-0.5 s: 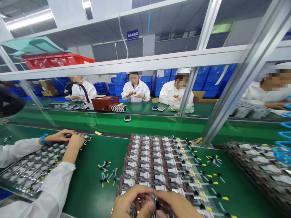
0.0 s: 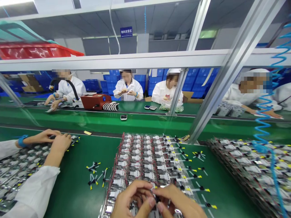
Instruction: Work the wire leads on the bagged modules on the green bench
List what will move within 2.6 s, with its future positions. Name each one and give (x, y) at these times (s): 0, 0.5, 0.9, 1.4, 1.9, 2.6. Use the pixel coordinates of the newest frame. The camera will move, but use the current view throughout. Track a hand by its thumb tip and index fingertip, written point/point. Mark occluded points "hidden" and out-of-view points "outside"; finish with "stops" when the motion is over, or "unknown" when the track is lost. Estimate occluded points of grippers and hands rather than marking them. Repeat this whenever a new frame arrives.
small flex cable with yellow tab: (156, 196) (164, 190) (170, 185) (159, 184) stops

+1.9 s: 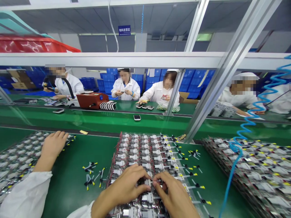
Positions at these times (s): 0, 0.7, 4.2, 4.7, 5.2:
small flex cable with yellow tab: (157, 182) (156, 183) (150, 176) (150, 175) (151, 173)
left hand: (152, 188)/(150, 181) (151, 190)/(149, 183) (151, 186)/(151, 172) stops

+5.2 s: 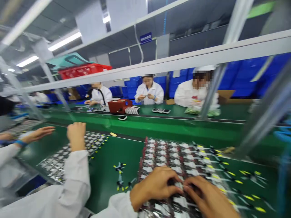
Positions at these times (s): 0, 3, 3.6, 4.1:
small flex cable with yellow tab: hidden (190, 179) (191, 177) (197, 188)
left hand: (186, 197)/(183, 184) (143, 177)/(142, 180) (179, 184)/(179, 183) (181, 185)/(186, 185)

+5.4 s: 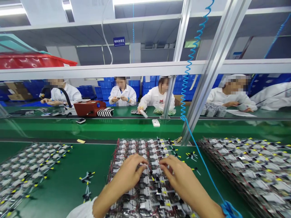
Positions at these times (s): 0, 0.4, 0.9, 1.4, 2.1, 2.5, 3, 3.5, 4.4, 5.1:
small flex cable with yellow tab: hidden (151, 170) (160, 166) (152, 167) (151, 168) (151, 169) (151, 169) (151, 169) hidden hidden
left hand: (145, 164)/(148, 165) (143, 168)/(146, 169) (140, 170)/(148, 174) (146, 173)/(147, 167) (147, 174)/(147, 168) (147, 174)/(147, 168) (147, 174)/(147, 168) (148, 174)/(148, 169) (81, 180)/(93, 175) (89, 176)/(91, 176)
right hand: (161, 164)/(158, 167) (154, 171)/(153, 174) (162, 166)/(158, 167) (155, 167)/(149, 167) (152, 169)/(149, 171) (151, 169)/(148, 171) (151, 169)/(148, 172) (151, 171)/(149, 171) (157, 166)/(154, 166) (154, 168)/(151, 168)

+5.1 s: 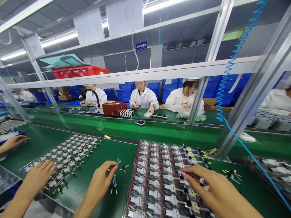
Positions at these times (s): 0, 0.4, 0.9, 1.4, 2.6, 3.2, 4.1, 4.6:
small flex cable with yellow tab: (115, 165) (172, 175) (194, 163) (185, 158) (174, 165) stops
left hand: (117, 166)/(119, 168) (168, 176)/(171, 180) (162, 163)/(171, 169) (165, 167)/(170, 168) (171, 172)/(170, 166) stops
right hand: (184, 175)/(179, 175) (173, 178)/(169, 180) (194, 165)/(191, 165) (183, 159)/(183, 159) (175, 166)/(172, 166) stops

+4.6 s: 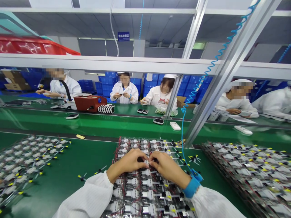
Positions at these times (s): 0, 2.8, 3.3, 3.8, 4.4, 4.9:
small flex cable with yellow tab: hidden (100, 172) (104, 163) (138, 179) (175, 165) (161, 157)
left hand: (150, 168)/(148, 163) (87, 187)/(86, 183) (103, 162)/(105, 160) (136, 170)/(133, 162) (141, 154)/(149, 159) (146, 160)/(148, 157)

